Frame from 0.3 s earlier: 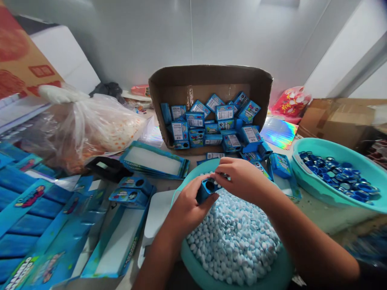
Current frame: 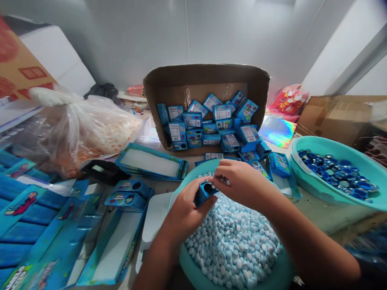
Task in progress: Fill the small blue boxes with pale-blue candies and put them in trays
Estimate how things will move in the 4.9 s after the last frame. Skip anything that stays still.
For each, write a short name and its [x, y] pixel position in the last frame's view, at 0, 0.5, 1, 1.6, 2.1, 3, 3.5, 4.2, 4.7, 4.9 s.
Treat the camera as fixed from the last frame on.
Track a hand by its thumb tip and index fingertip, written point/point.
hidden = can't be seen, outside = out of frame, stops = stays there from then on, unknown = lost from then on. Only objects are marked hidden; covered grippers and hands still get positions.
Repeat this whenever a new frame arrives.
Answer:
small blue candy box: [205, 193] [203, 194] [203, 188] [201, 192] [204, 190] [206, 187] [204, 186] [205, 186] [199, 187] [198, 190]
left hand: [214, 196]/[211, 178] [214, 195]/[211, 179] [211, 192]/[207, 175] [213, 193]/[210, 176] [212, 193]/[208, 177] [210, 190]/[204, 174] [210, 190]/[202, 174] [213, 191]/[203, 174] [211, 187]/[204, 175] [210, 188]/[204, 174]
right hand: [210, 178]/[221, 186] [207, 180]/[217, 189] [214, 175]/[219, 185] [205, 183]/[203, 188] [210, 174]/[204, 172] [218, 199]/[211, 190] [221, 207]/[215, 196] [217, 171]/[216, 172] [198, 175]/[200, 171] [198, 177]/[198, 174]

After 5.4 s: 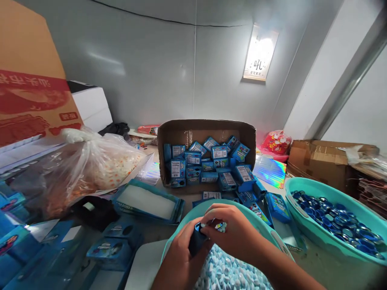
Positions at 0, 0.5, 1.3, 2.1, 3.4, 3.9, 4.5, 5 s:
small blue candy box: [198, 239] [197, 242] [203, 231] [205, 235] stops
left hand: [213, 239]/[210, 222] [212, 239]/[206, 222] [206, 233]/[193, 210] [210, 240]/[202, 216] [210, 241]/[204, 218] [211, 241]/[204, 220] [211, 241]/[202, 219] [211, 244]/[205, 222]

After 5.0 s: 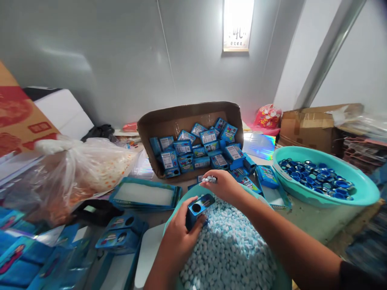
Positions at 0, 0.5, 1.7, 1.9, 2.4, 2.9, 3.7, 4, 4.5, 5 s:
small blue candy box: [199, 210] [202, 213] [196, 220] [195, 220] [199, 216] [198, 217] [198, 218] [201, 219] [197, 212] [198, 213]
handful of pale-blue candies: [209, 179] [208, 182] [200, 198] [200, 198] hidden hidden hidden hidden hidden hidden
left hand: [202, 215]/[197, 200] [204, 217]/[201, 201] [203, 216]/[202, 201] [203, 216]/[203, 201] [205, 218]/[202, 201] [204, 217]/[199, 202] [203, 219]/[200, 202] [206, 222]/[205, 205] [199, 215]/[194, 198] [199, 216]/[196, 201]
right hand: [201, 185]/[203, 183] [195, 185]/[197, 185] [185, 199]/[190, 203] [184, 199]/[191, 203] [189, 188]/[193, 202] [202, 168]/[190, 192] [207, 168]/[195, 191] [210, 164]/[199, 187] [205, 182]/[208, 190] [212, 189]/[205, 192]

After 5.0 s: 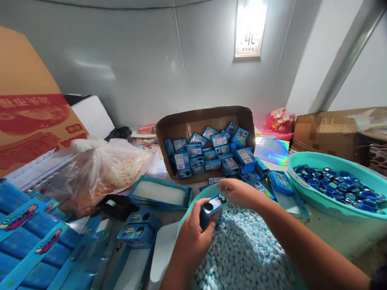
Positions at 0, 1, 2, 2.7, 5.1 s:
small blue candy box: [211, 213] [209, 214] [211, 214] [212, 214] [165, 234]
left hand: [213, 216]/[209, 201] [214, 216]/[211, 202] [214, 222]/[214, 202] [215, 222]/[215, 203] [150, 229]/[145, 230]
right hand: [225, 191]/[217, 193] [221, 195]/[219, 200] [225, 196]/[226, 204] [223, 195]/[226, 204] [210, 225]/[210, 222]

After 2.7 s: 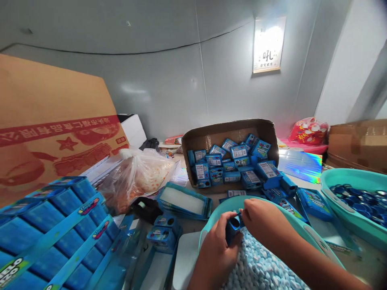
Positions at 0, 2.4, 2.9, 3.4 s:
small blue candy box: [234, 227] [188, 240] stops
left hand: [238, 236]/[237, 216] [178, 231]/[173, 232] [163, 232]/[161, 225] [166, 231]/[166, 224]
right hand: [246, 208]/[249, 218] [232, 240]/[232, 236] [232, 227]/[233, 226] [230, 227]/[233, 229]

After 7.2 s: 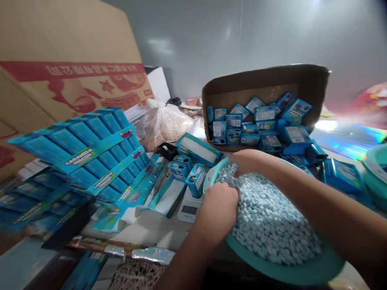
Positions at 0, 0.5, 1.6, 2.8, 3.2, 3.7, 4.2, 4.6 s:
left hand: [235, 197]/[238, 204] [247, 199]/[250, 198] [195, 174]/[193, 174] [201, 178]/[201, 174] [201, 180]/[200, 171] [264, 227]/[267, 220] [260, 214]/[264, 210] [195, 174]/[195, 171]
right hand: [236, 178]/[231, 167] [239, 178]/[235, 164] [234, 175]/[235, 168] [233, 171]/[237, 171] [241, 183]/[237, 175] [240, 180]/[237, 174] stops

